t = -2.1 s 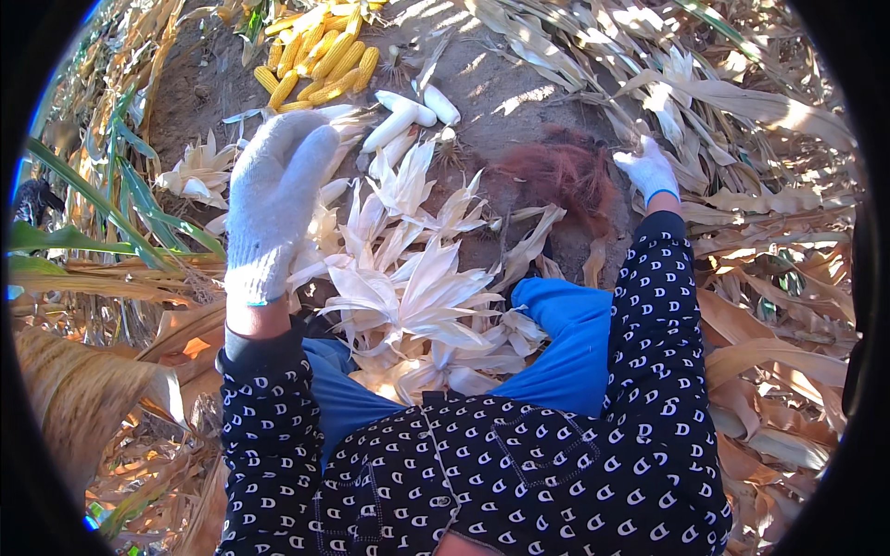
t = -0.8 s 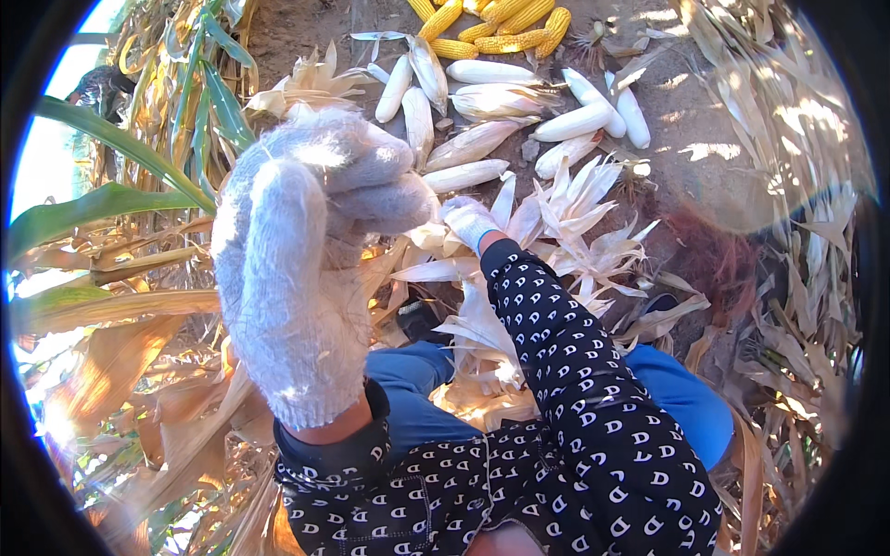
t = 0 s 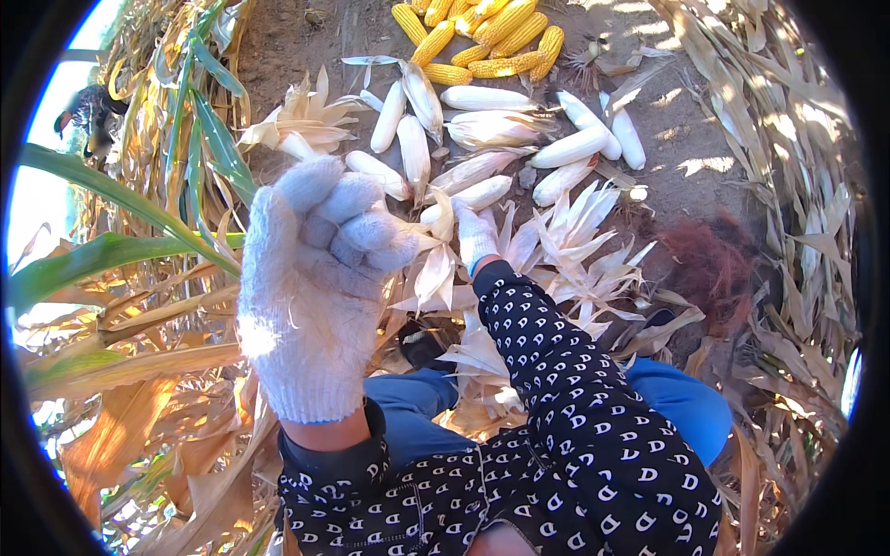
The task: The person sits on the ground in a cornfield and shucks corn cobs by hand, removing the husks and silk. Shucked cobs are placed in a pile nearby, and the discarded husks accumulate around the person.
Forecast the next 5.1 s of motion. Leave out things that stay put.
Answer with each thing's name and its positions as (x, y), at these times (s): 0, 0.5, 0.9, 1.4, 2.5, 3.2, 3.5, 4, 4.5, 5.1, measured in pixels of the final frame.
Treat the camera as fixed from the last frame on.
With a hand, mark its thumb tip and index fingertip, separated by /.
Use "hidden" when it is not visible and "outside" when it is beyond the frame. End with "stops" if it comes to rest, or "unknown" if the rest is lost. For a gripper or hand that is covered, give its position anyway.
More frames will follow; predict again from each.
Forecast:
ear of corn: (470, 199) (581, 123) (665, 230) (612, 366) (620, 384) (642, 368) (652, 365) (672, 372) (703, 328) (644, 382)
tuft of reddish-brown corn silk: hidden hidden hidden hidden (574, 322) (504, 241) (528, 207) (576, 225) (675, 177) (598, 288)
pale corn husk: (470, 199) (647, 157) (721, 376) (617, 522) (618, 495) (636, 525) (648, 519) (660, 542) (711, 477) (634, 555)
left hand: (251, 202)/(320, 159) (413, 203)/(463, 180) (646, 325)/(637, 280) (588, 253)/(617, 246) (445, 320)/(628, 292) (590, 307)/(609, 266) (553, 287)/(574, 239) (548, 294)/(587, 245) (358, 252)/(380, 221) (623, 305)/(671, 283)
right hand: (453, 200)/(460, 194) (595, 117)/(548, 91) (684, 212)/(643, 178) (626, 354)/(603, 319) (630, 365)/(618, 311) (620, 385)/(629, 318) (642, 384)/(636, 323) (657, 400)/(663, 339) (701, 354)/(684, 310) (632, 383)/(635, 330)

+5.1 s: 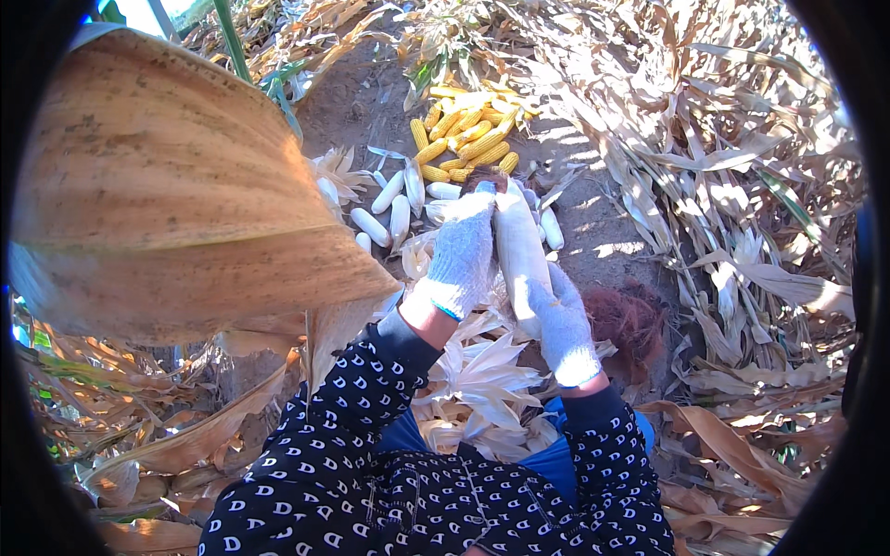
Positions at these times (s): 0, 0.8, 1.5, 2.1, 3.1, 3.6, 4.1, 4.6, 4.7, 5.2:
ear of corn: (521, 256) (529, 245) (548, 248) (534, 251) (537, 260) (556, 269) (526, 289) (530, 291) (535, 299) (529, 300)
tuft of reddish-brown corn silk: (483, 182) (490, 180) (520, 181) (506, 189) (533, 214) (508, 213) (487, 223) (489, 219) (507, 220) (495, 220)
pale corn husk: (521, 259) (528, 248) (548, 254) (531, 257) (524, 283) (546, 290) (528, 313) (532, 320) (536, 329) (529, 334)
left hand: (491, 185)/(516, 190) (492, 223)/(498, 197) (493, 186)/(515, 224) (515, 214)/(520, 215) (512, 202)/(526, 203) (479, 191)/(487, 207) (467, 180)/(482, 183) (476, 189)/(498, 193) (522, 222)/(529, 220) (514, 211)/(531, 228)
right hand: (523, 285)/(524, 264) (519, 284)/(537, 256) (551, 269)/(541, 252) (528, 263)/(539, 236) (549, 234)/(540, 220) (559, 247)/(556, 235) (523, 269)/(518, 256) (528, 270)/(512, 253) (522, 275)/(509, 259) (523, 279)/(513, 249)

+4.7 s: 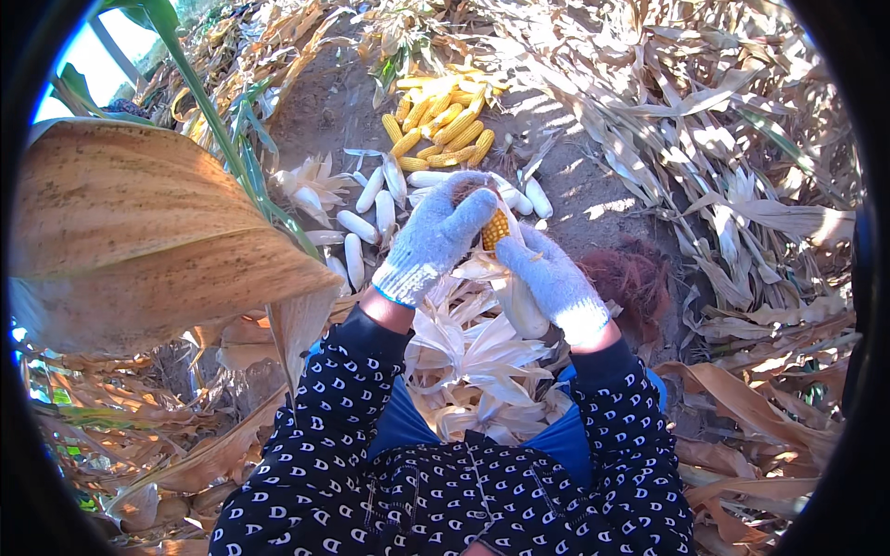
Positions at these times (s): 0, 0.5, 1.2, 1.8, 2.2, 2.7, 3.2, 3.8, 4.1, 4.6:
ear of corn: (512, 267) (505, 268) (498, 238) (507, 218) (534, 214) (566, 219) (523, 266) (515, 240) (523, 229) (536, 238)
tuft of reddish-brown corn silk: (466, 192) (453, 194) (466, 209) (469, 205) (488, 205) (426, 197) (517, 236) (477, 204) (470, 197) (511, 219)
pale corn husk: (520, 297) (513, 304) (493, 269) (494, 245) (510, 247) (536, 234) (494, 304) (507, 276) (504, 218) (510, 282)
left hand: (480, 190)/(491, 188) (470, 181)/(493, 194) (451, 188)/(457, 181) (441, 172)/(457, 176) (453, 167)/(474, 169) (401, 149)/(413, 146) (544, 247)/(539, 219) (499, 192)/(505, 195) (489, 178)/(499, 183) (545, 234)/(537, 214)
right hand: (494, 244)/(481, 231) (495, 248)/(483, 221) (491, 245)/(506, 204) (510, 218)/(517, 192) (526, 211)/(527, 198) (558, 221)/(567, 201) (518, 285)/(508, 249) (515, 261)/(527, 215) (510, 250)/(536, 204) (512, 251)/(536, 211)

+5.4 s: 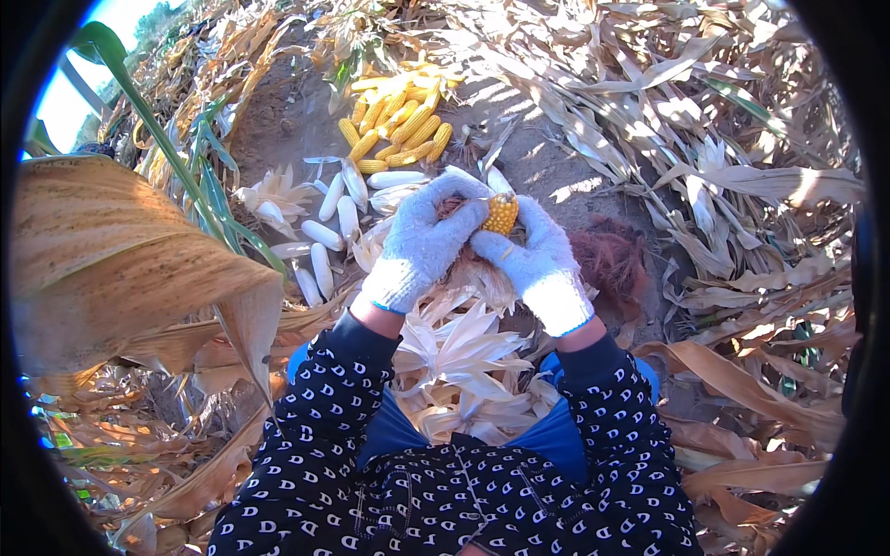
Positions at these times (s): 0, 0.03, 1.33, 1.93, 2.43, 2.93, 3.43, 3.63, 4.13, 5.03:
ear of corn: (494, 225) (496, 225) (492, 199) (542, 176) (528, 182) (702, 185) (778, 243) (792, 270) (783, 254) (756, 227)
tuft of reddish-brown corn silk: (451, 208) (453, 208) (411, 222) (401, 221) (489, 252) (476, 228) (580, 231) (650, 231) (633, 251) (619, 251)
pale corn husk: (481, 275) (484, 275) (434, 180) (488, 163) (468, 175) (686, 137) (782, 202) (799, 228) (785, 214) (733, 168)
left hand: (485, 211)/(489, 197) (485, 210)/(489, 199) (375, 155)/(396, 147) (383, 172)/(392, 176) (485, 205)/(493, 205) (454, 191)/(472, 198) (568, 203)/(572, 202) (648, 192)/(650, 194) (648, 188)/(647, 201) (619, 210)/(611, 208)
right hand: (477, 240)/(494, 201) (476, 242)/(495, 201) (521, 193)/(506, 186) (569, 179)/(584, 165) (546, 193)/(573, 164) (731, 205)/(717, 193) (794, 277)/(783, 259) (803, 306)/(795, 285) (799, 293)/(788, 270) (783, 252)/(774, 240)

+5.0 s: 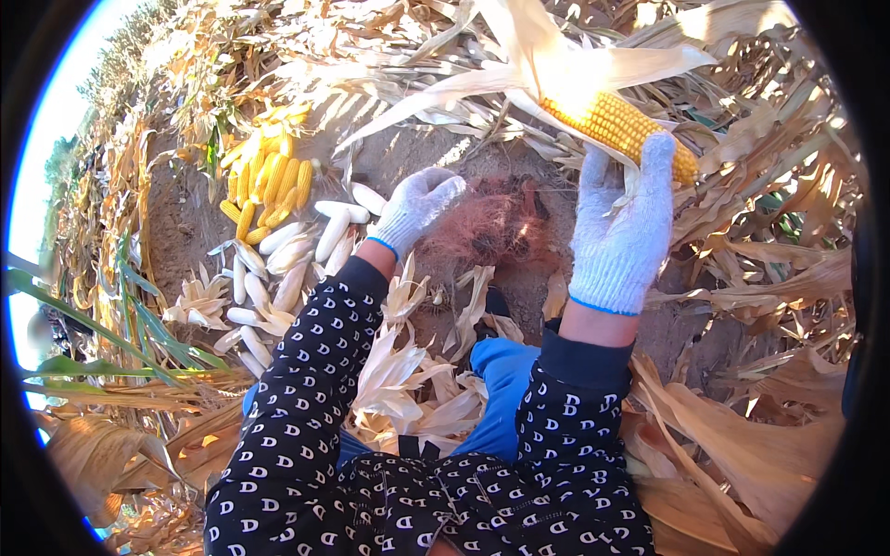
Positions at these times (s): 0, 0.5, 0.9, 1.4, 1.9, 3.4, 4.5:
ear of corn: (612, 128) (407, 172) (327, 210) (307, 243) (278, 266) (266, 297) (272, 269)
pale corn husk: (535, 69) (355, 211) (292, 241) (296, 289) (323, 346) (269, 346) (214, 305)
left hand: (455, 182)/(453, 180) (291, 217)/(328, 217) (315, 267)/(334, 268) (321, 344)/(321, 328) (253, 285)/(270, 258) (235, 279)/(253, 277) (176, 294)/(189, 285)
right hand: (667, 145)/(656, 130) (413, 172)/(429, 136) (321, 199)/(333, 163) (298, 229)/(297, 218) (278, 295)/(289, 226) (263, 326)/(262, 267) (274, 258)/(279, 239)

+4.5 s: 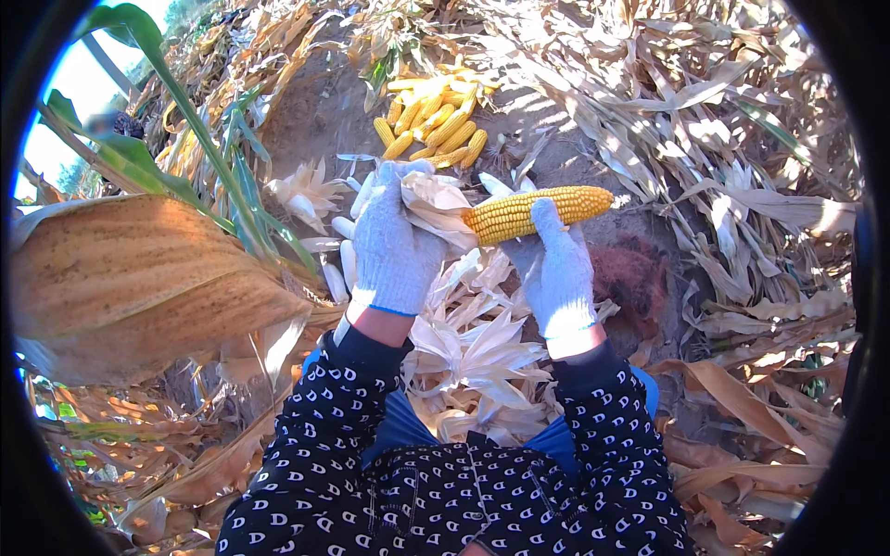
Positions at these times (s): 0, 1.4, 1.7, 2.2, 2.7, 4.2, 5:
ear of corn: (537, 213) (437, 220) (437, 228) (499, 275) (429, 247) (465, 223) hidden
pale corn husk: (437, 206) (474, 319) (477, 334) (475, 356) (493, 322) (452, 351) (452, 351)
left hand: (392, 166)/(417, 168) (424, 184)/(422, 171) (437, 198)/(432, 183) (533, 289)/(523, 256) (447, 207)/(454, 200) (313, 165)/(331, 159) (337, 150)/(356, 149)
right hand: (544, 205)/(539, 191) (461, 283)/(480, 228) (448, 291)/(465, 249) (452, 301)/(460, 264) (439, 320)/(440, 300) (467, 211)/(464, 224) (468, 238)/(483, 250)

